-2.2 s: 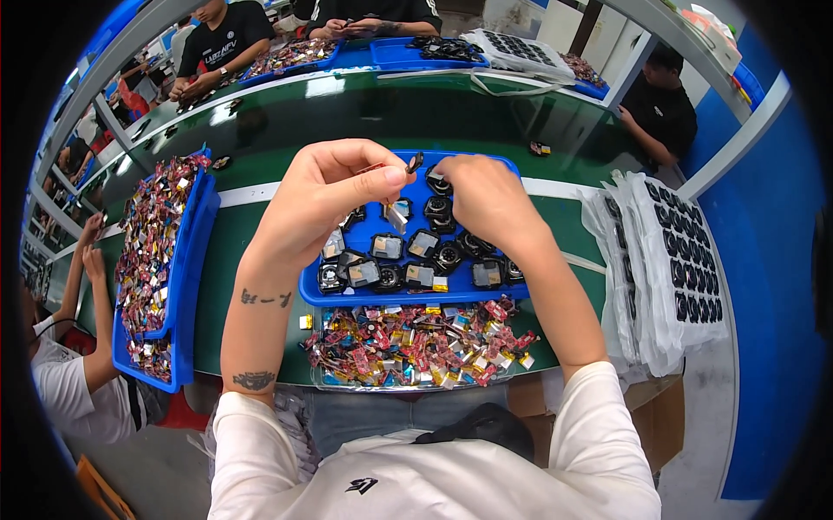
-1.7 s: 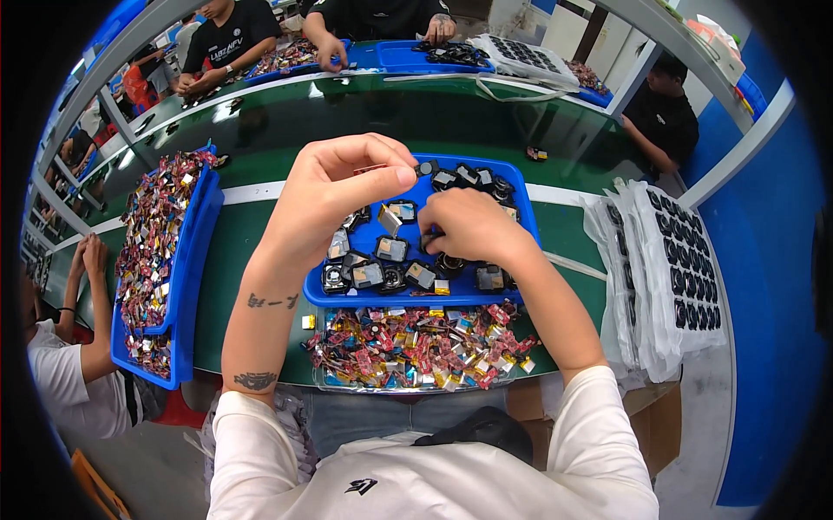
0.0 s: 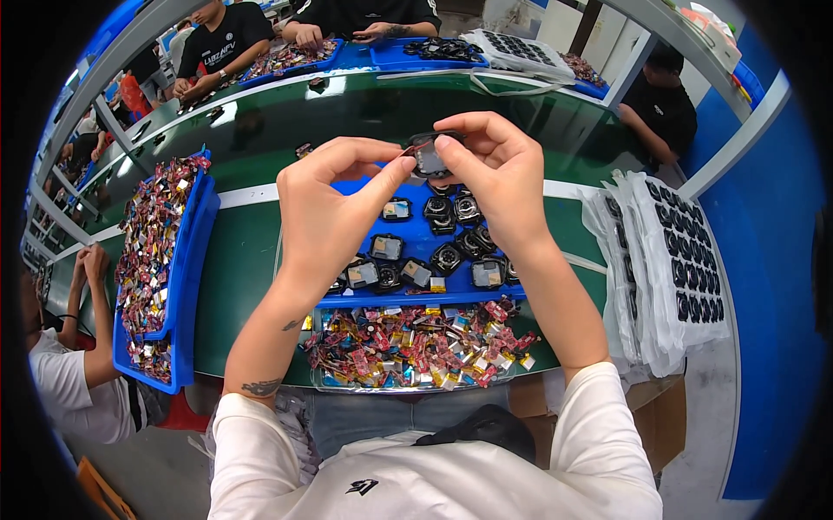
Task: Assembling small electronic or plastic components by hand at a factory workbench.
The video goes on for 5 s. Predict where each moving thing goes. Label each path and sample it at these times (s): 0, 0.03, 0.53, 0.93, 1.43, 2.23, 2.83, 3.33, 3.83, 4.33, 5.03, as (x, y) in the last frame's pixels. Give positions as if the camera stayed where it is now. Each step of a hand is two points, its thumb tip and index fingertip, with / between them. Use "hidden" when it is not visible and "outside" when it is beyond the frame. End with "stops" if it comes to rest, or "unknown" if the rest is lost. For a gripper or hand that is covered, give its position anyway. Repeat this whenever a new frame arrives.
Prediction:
red circuit board with battery: (401, 156) (401, 156) (426, 162) (421, 151) (438, 167) (575, 157) (548, 161) stops
black watch casing: (432, 155) (432, 153) (450, 161) (438, 151) (447, 167) (575, 153) (544, 157) stops
red circuit board with battery: hidden hidden hidden hidden hidden hidden hidden (431, 307) (433, 298) (401, 165) (408, 176)
left hand: (407, 165)/(402, 151) (406, 165)/(400, 152) (417, 170)/(421, 172) (414, 160)/(402, 157) (399, 164)/(395, 163) (364, 142)/(364, 152) (397, 159)/(393, 164) (417, 205)/(412, 203) (415, 212)/(413, 206) (395, 185)/(387, 166) (392, 183)/(389, 171)
right hand: (437, 142)/(436, 127) (438, 141)/(438, 126) (439, 157)/(449, 142) (431, 155)/(447, 143) (442, 160)/(436, 151) (587, 141)/(589, 152) (452, 290)/(447, 266) (436, 314)/(434, 289) (442, 308)/(449, 288) (414, 165)/(413, 149) (442, 150)/(427, 157)

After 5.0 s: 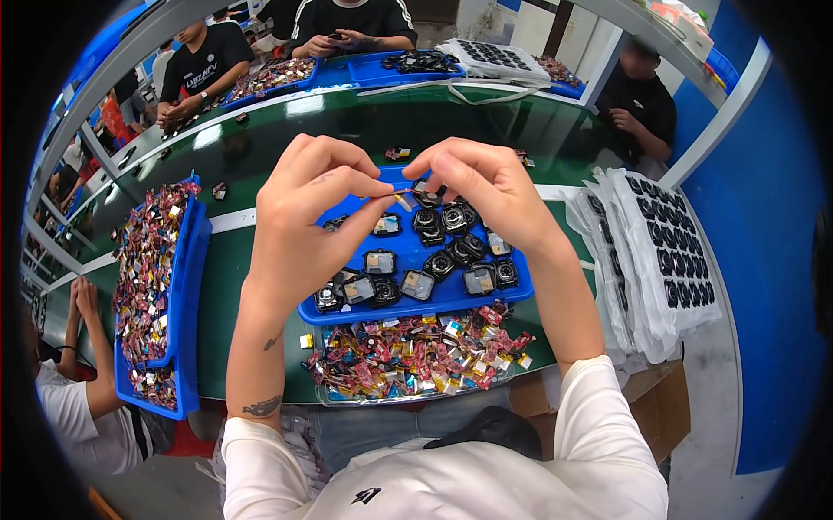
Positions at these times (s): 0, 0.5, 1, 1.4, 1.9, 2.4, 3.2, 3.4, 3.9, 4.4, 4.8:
red circuit board with battery: (398, 194) (371, 204) (371, 209) (357, 205) (345, 191) (329, 175) (366, 202) (362, 200) (367, 202) (407, 183) (407, 178)
black watch casing: (426, 221) (426, 221) (426, 221) (426, 221) (426, 190) (403, 213) (403, 200) (401, 200) (405, 204) (422, 184) (419, 176)
left hand: (383, 201)/(380, 190) (390, 211)/(391, 202) (403, 219)/(400, 219) (385, 213)/(385, 210) (382, 195)/(376, 195) (368, 169)/(363, 170) (384, 202)/(382, 195) (384, 199)/(380, 191) (387, 196)/(382, 189) (391, 195)/(387, 190) (394, 186)/(394, 183)
right hand: (428, 166)/(414, 174) (426, 196)/(420, 189) (421, 222)/(425, 220) (434, 205)/(433, 196) (420, 181)/(412, 177) (408, 223)/(388, 150) (396, 212)/(385, 191) (396, 209)/(383, 194) (401, 195)/(387, 185) (422, 172)/(411, 157) (420, 175)/(412, 157)

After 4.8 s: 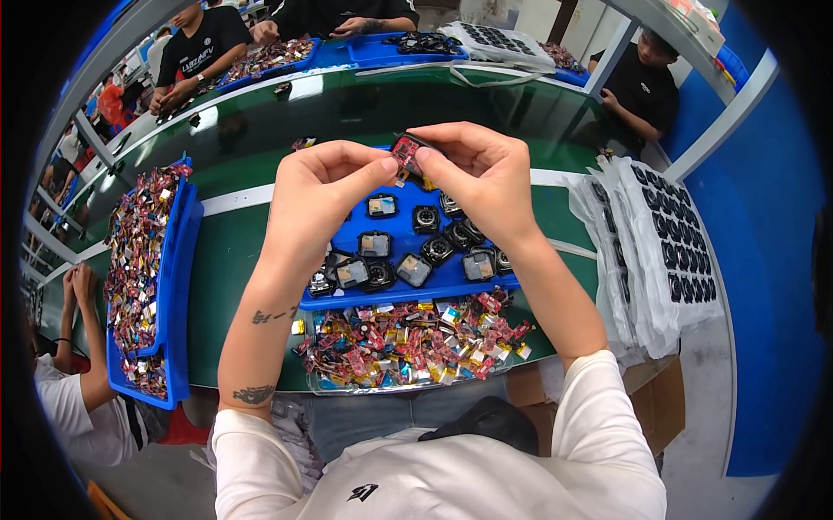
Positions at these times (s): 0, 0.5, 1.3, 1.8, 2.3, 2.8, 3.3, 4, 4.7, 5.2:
red circuit board with battery: (405, 153) (445, 116) (514, 137) (486, 148) stops
black watch casing: (418, 151) (449, 109) (511, 134) (481, 145) stops
red circuit board with battery: hidden hidden hidden (413, 310) (427, 223) (450, 228) (441, 241) (399, 167) (368, 179) (365, 175)
red circuit board with battery: hidden hidden hidden hidden (414, 255) (440, 247) (456, 255) (420, 270) stops
red circuit board with battery: hidden hidden hidden hidden (402, 267) (429, 263) (454, 271) (409, 283) stops
left hand: (391, 164)/(391, 161) (376, 148)/(353, 150) (367, 122)/(349, 179) (405, 171)/(387, 187) (411, 225)/(409, 214) (411, 245)/(427, 211) (419, 256)/(412, 237) (377, 164)/(373, 168) (393, 178)/(384, 172) (395, 170)/(394, 173)
right hand: (419, 153)/(411, 134) (459, 109)/(457, 97) (508, 124)/(505, 127) (431, 308)/(429, 300) (450, 200)/(446, 206) (476, 182)/(456, 196) (475, 190)/(459, 202) (420, 156)/(420, 150) (417, 160)/(404, 147) (426, 168)/(417, 153)

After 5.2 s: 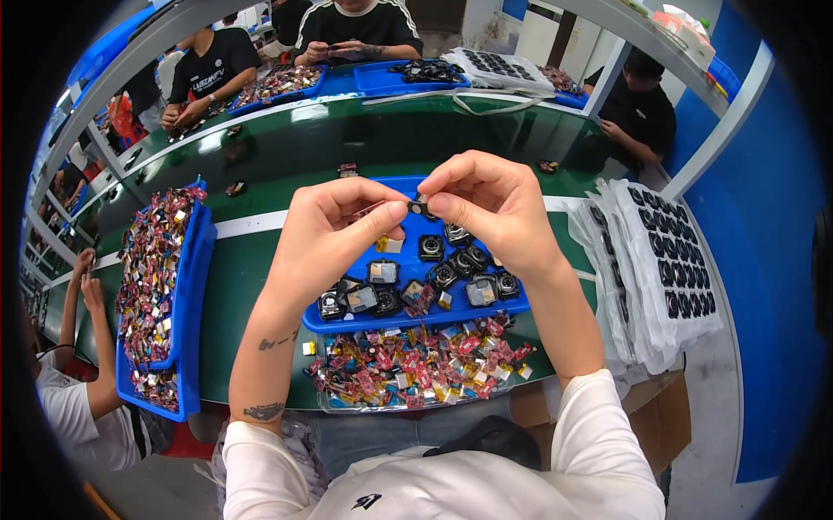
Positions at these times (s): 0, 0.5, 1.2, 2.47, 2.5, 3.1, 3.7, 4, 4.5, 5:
red circuit board with battery: (375, 209) (353, 191) (352, 202) (405, 184) (406, 184) (411, 189) (392, 226) (399, 254) (558, 163) (560, 170)
black watch casing: hidden hidden (399, 220) (423, 182) (423, 182) (426, 186) (398, 218) (402, 248) (554, 161) (557, 166)
left hand: (401, 205)/(401, 206) (374, 190)/(380, 189) (375, 191)/(376, 192) (395, 201)/(386, 192) (394, 202)/(385, 193) (403, 200)/(401, 197) (378, 213)/(378, 205) (387, 263)/(393, 250) (370, 196)/(370, 163) (362, 180)/(359, 169)
right hand: (430, 203)/(421, 189) (441, 217)/(440, 208) (389, 225)/(371, 203) (427, 174)/(422, 160) (429, 172)/(425, 158) (423, 186)/(430, 178) (411, 232)/(400, 215) (412, 285)/(399, 281) (541, 164)/(558, 155) (549, 169)/(559, 166)

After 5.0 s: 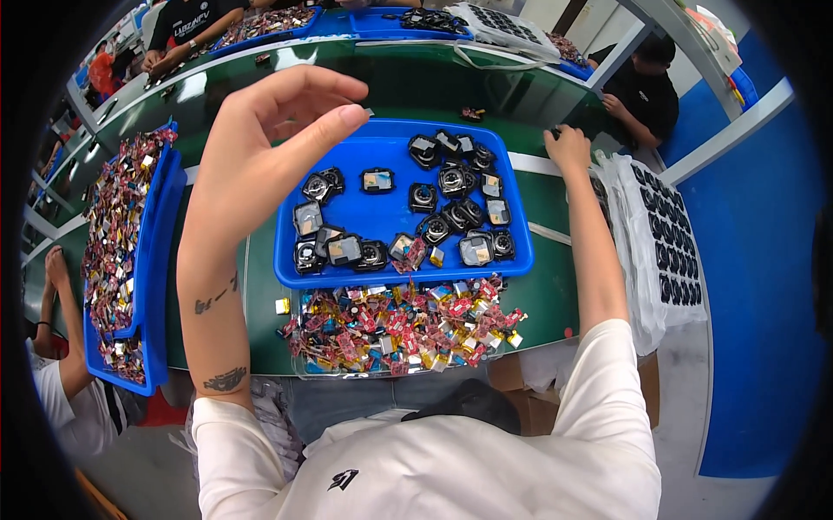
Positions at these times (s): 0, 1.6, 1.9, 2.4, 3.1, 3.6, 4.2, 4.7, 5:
red circuit board with battery: (557, 135) (505, 119) stops
black watch casing: (554, 131) (502, 113) stops
red circuit board with battery: (416, 252) (408, 170) (400, 168) (385, 154) (375, 166) (363, 164) (339, 140) (340, 143) (353, 149)
black watch casing: (423, 198) (423, 198) (423, 198) (423, 198) (423, 198) (423, 198) (423, 198) (404, 165) (406, 150)
left hand: (361, 111)/(355, 101) (381, 180)/(377, 168) (383, 174)/(373, 168) (391, 162)/(366, 156) (398, 182)/(398, 172) (394, 187)/(391, 175) (369, 146)/(359, 148) (370, 144)/(364, 150) (380, 148)/(371, 155)
right hand: (547, 133)/(557, 131) (424, 170)/(428, 145) (414, 174)/(424, 155) (432, 156)/(425, 139) (427, 182)/(423, 166) (426, 191)/(434, 183) (448, 165)/(435, 144) (412, 162)/(402, 154) (410, 147)/(400, 126)

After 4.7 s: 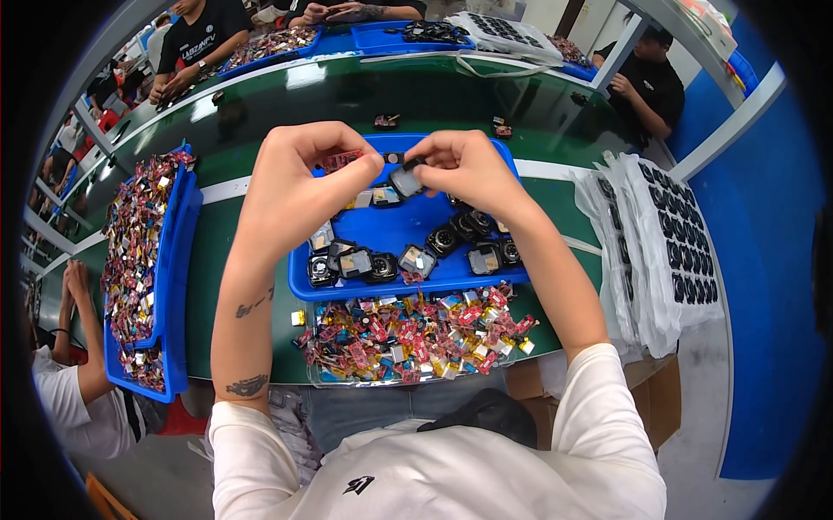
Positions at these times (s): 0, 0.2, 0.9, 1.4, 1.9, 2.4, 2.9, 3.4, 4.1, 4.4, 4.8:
red circuit board with battery: (341, 161) (357, 166) (376, 167) (424, 158) (417, 145) (460, 133) (558, 140) (546, 139) stops
black watch casing: (410, 178) (410, 164) (424, 162) (446, 153) (437, 146) (468, 130) (562, 139) (544, 135) stops
red circuit board with battery: (411, 276) (411, 276) (411, 276) (411, 276) (411, 276) (411, 276) (411, 276) (411, 276) (405, 170) (400, 184) (393, 120)
left hand: (373, 160)/(369, 166) (383, 162)/(376, 170) (395, 160)/(387, 165) (412, 165)/(409, 164) (403, 150)/(398, 146) (369, 173)/(362, 164) (358, 164)/(354, 154) (382, 165)/(375, 159) (396, 181)/(398, 133) (391, 182)/(389, 118) (378, 149)/(395, 124)
right hand: (419, 174)/(410, 166) (414, 160)/(404, 140) (414, 156)/(407, 141) (431, 143)/(436, 133) (424, 152)/(434, 138) (474, 140)/(476, 140) (561, 135)/(575, 146) (479, 222)/(465, 209) (420, 165)/(404, 145) (415, 163)/(407, 148) (438, 131)/(439, 117)

